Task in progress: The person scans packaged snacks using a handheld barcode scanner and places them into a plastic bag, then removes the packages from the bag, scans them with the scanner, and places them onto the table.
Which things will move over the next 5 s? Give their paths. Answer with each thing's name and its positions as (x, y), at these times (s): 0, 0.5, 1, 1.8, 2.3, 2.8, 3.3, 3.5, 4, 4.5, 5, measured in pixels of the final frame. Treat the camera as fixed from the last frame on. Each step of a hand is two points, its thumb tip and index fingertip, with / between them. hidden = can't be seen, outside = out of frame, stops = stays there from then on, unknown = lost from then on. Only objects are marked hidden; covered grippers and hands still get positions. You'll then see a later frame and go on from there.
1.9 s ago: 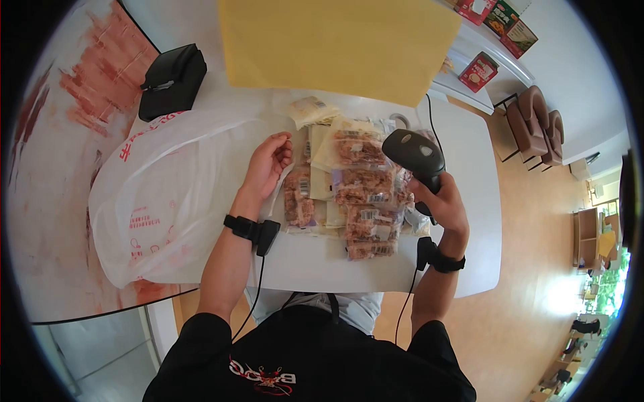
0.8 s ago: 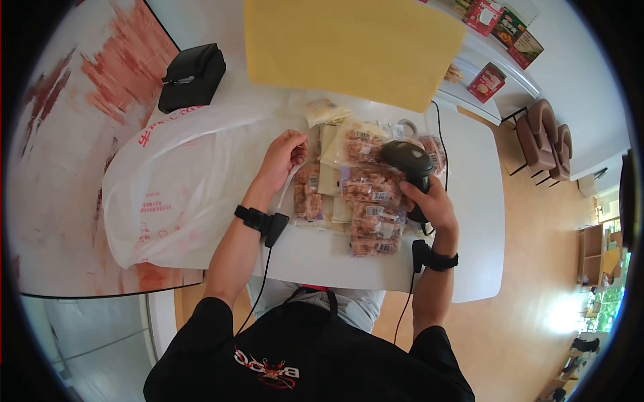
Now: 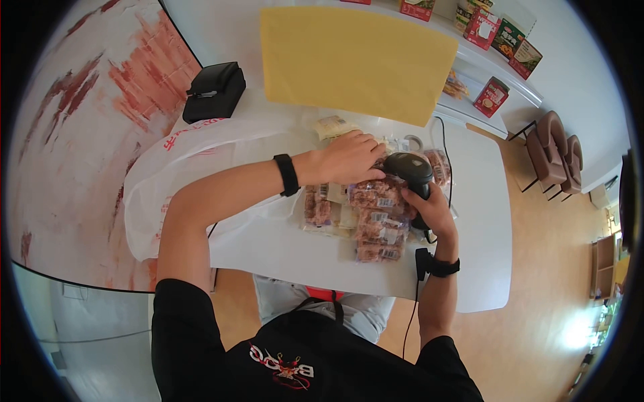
black handheld barcode scanner: (413, 175) (418, 174) (427, 178) (407, 185) (413, 179) (435, 170) (416, 183) (410, 183) (416, 176) (418, 173) (426, 169)
clear packet of brown snacks: (380, 159) (377, 142) (348, 150) (229, 178) (222, 150) stops
clear packet of brown snacks: (374, 195) (374, 195) (374, 195) (374, 195) (374, 195) (382, 182) (342, 167) (339, 168) (206, 163) (195, 162) (195, 162)
clear packet of brown snacks: (381, 227) (381, 227) (381, 227) (381, 227) (381, 227) (381, 227) (381, 227) (381, 227) (381, 227) (381, 227) (391, 216)
left hand: (382, 177)/(382, 146) (376, 163)/(365, 143) (346, 138)/(356, 139) (217, 170)/(224, 166) (325, 158)/(325, 150) (378, 201)/(378, 176) (333, 142)/(348, 147) (332, 146)/(345, 151) (196, 155)/(202, 150) (373, 194)/(369, 179) (378, 232)/(380, 207)
right hand: (405, 191)/(407, 191) (411, 188)/(412, 187) (422, 196)/(420, 186) (404, 209)/(404, 201) (407, 202)/(409, 197) (427, 184)/(424, 178) (411, 202)/(411, 189) (403, 206)/(403, 196) (409, 197)/(410, 189) (410, 193)/(410, 186) (415, 187)/(417, 185)

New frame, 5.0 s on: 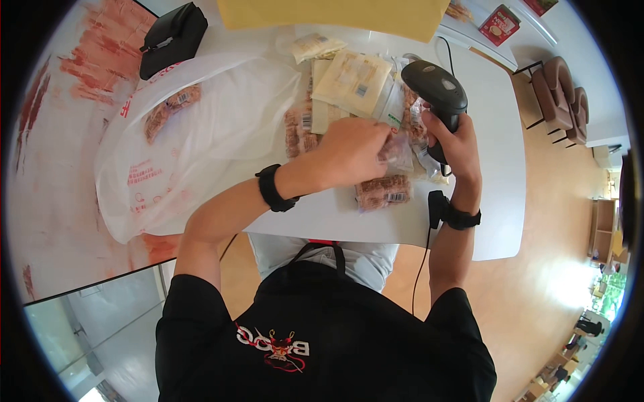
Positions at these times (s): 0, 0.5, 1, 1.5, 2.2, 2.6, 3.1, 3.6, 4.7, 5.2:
black handheld barcode scanner: (438, 93) (444, 93) (393, 126) (413, 110) (417, 103) (422, 99) (433, 97) (419, 107) (407, 106) (407, 106)
clear packet of brown snacks: (394, 150) (324, 83) (331, 91) (207, 112) hidden hidden hidden hidden hidden hidden
clear packet of brown snacks: (382, 192) (382, 192) (382, 192) (382, 192) (382, 192) (393, 191) (350, 115) (332, 89) (153, 114) hidden
left hand: (380, 172)/(381, 139) (310, 69)/(331, 65) (315, 74)/(335, 71) (188, 112)/(197, 101) (225, 94)/(225, 86) (392, 205)/(389, 179) (379, 121)/(371, 128) (328, 78)/(336, 69) (136, 109)/(143, 102) (187, 75)/(184, 69)
right hand: (425, 115)/(426, 112) (432, 115)/(430, 109) (391, 158)/(388, 135) (407, 138)/(408, 130) (411, 129)/(413, 129) (412, 122)/(414, 119) (426, 116)/(422, 113) (411, 143)/(407, 126) (404, 131)/(401, 124) (403, 131)/(400, 124)

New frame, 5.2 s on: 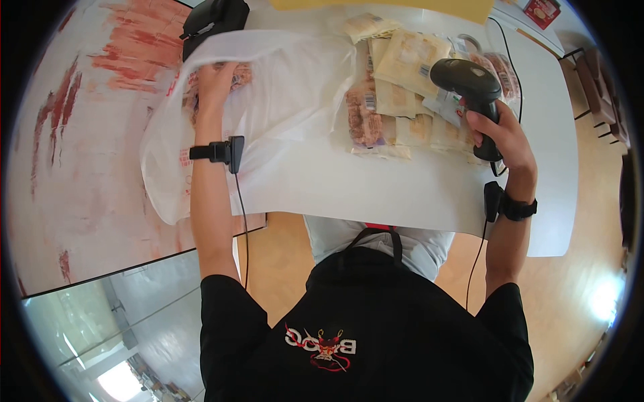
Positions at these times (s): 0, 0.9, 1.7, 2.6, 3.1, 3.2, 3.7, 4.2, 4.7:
small pale yellow snack packet: (369, 26) (369, 26) (372, 29) (381, 54) (374, 55) (373, 54) (288, 74) (205, 123) (205, 123)
pale yellow snack packet: (413, 61) (413, 61) (413, 61) (413, 61) (413, 61) (413, 61) (413, 61) (413, 61) (425, 54)
left hand: (236, 57)/(231, 52) (292, 72)/(286, 70) (359, 19)/(361, 30) (354, 49)/(373, 46) (375, 60)/(373, 48) (374, 58)/(374, 47) (287, 79)/(291, 70) (259, 70)/(272, 64) (393, 63)/(379, 59)
right hand: (469, 114)/(465, 106) (473, 112)/(465, 107) (475, 109)/(468, 107) (483, 116)/(467, 104) (480, 132)/(467, 109) (475, 127)/(462, 109) (475, 116)/(458, 104) stops

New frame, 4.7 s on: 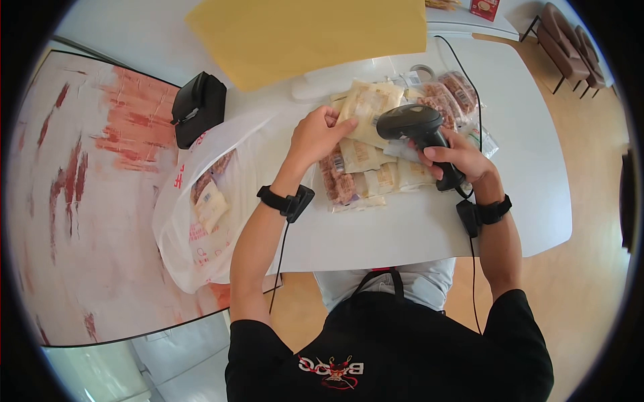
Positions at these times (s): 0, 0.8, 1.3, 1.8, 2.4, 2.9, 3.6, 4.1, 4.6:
pale yellow snack packet: (368, 111) (338, 116) (333, 124) (211, 201) (214, 210) stops
long pale yellow snack packet: (361, 154) (361, 154) (361, 154) (361, 154) (361, 154) (361, 154) (361, 154) (361, 129) (319, 128)
left hand: (349, 123)/(338, 120) (317, 119)/(318, 114) (310, 125)/(313, 122) (188, 220)/(188, 210) (230, 165)/(234, 157) (168, 254)/(177, 238) (197, 199)/(194, 195) (351, 134)/(337, 132) (309, 130)/(322, 125)

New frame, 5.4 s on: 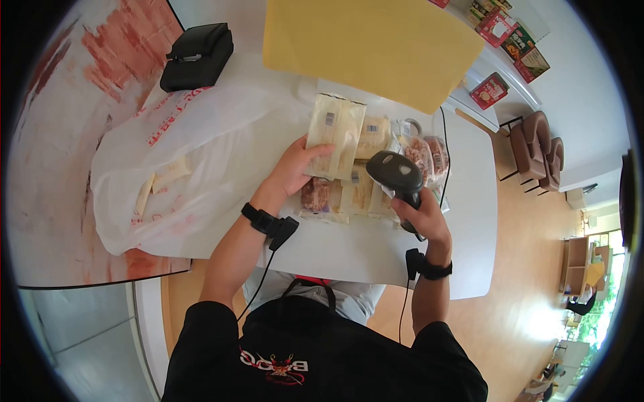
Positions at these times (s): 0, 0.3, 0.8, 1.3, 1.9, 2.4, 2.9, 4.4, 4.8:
black handheld barcode scanner: (397, 177) (399, 193) (421, 209) (422, 201) (424, 200) (420, 193) (450, 204) (406, 233) (418, 220)
long pale yellow snack packet: (335, 137) (349, 147) (275, 160) (179, 117) hidden hidden hidden hidden hidden
white and green snack packet: (383, 183) (383, 183) (383, 183) (383, 183) (383, 183) (383, 183) (396, 165) (353, 180) (357, 188)
left hand: (332, 145)/(336, 136) (341, 160)/(345, 147) (268, 165)/(264, 151) (170, 118)/(160, 108) (171, 111)/(168, 102) (282, 159)/(282, 146) (395, 175)/(374, 168) (344, 181)/(352, 165) (347, 190)/(354, 176)
right hand: (394, 204)/(396, 195) (395, 225)/(398, 207) (408, 238)/(414, 222) (410, 233)/(414, 220) (414, 230)/(416, 219) (409, 219)/(413, 214) (436, 220)/(436, 214) (399, 262)/(404, 247) (402, 245)/(406, 236)

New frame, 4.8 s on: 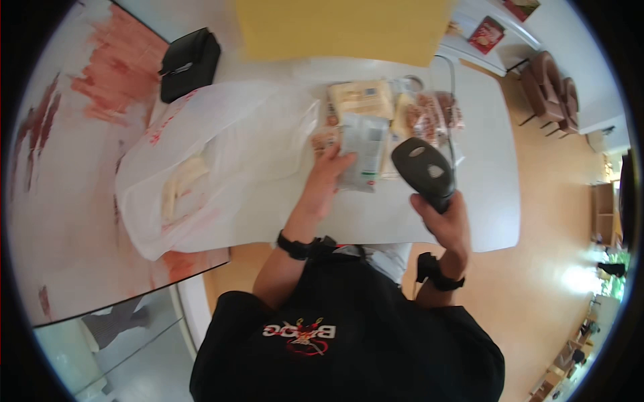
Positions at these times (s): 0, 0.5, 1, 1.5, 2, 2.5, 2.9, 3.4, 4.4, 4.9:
black handheld barcode scanner: (426, 173) (421, 168) (425, 171) (413, 161) (403, 175) (394, 183) (398, 177) (409, 171) (395, 177) (395, 177)
clear packet of brown snacks: (324, 142) (324, 142) (324, 142) (332, 151) (334, 149) (336, 160) (241, 139) hidden hidden hidden
white and green snack packet: (362, 152) (237, 161) (266, 117) stops
pale yellow snack packet: (367, 149) (367, 149) (367, 149) (367, 149) (367, 149) (367, 149) (367, 149) (367, 149) (342, 158) (212, 128)
left hand: (353, 155)/(359, 141) (233, 169)/(228, 154) (246, 126)/(237, 115) (339, 161)/(310, 144) (308, 143)/(324, 131) (318, 156)/(331, 147) (219, 135)/(223, 126) (303, 135)/(294, 121) (322, 161)/(322, 154) (194, 136)/(189, 129)
right hand: (413, 200)/(418, 190) (413, 195)/(419, 187) (418, 196)/(422, 184) (405, 185)/(408, 176) (399, 202)/(402, 197) (391, 210)/(394, 198) (395, 203)/(398, 191) (403, 197)/(407, 187) (390, 208)/(394, 196) (392, 204)/(395, 190)

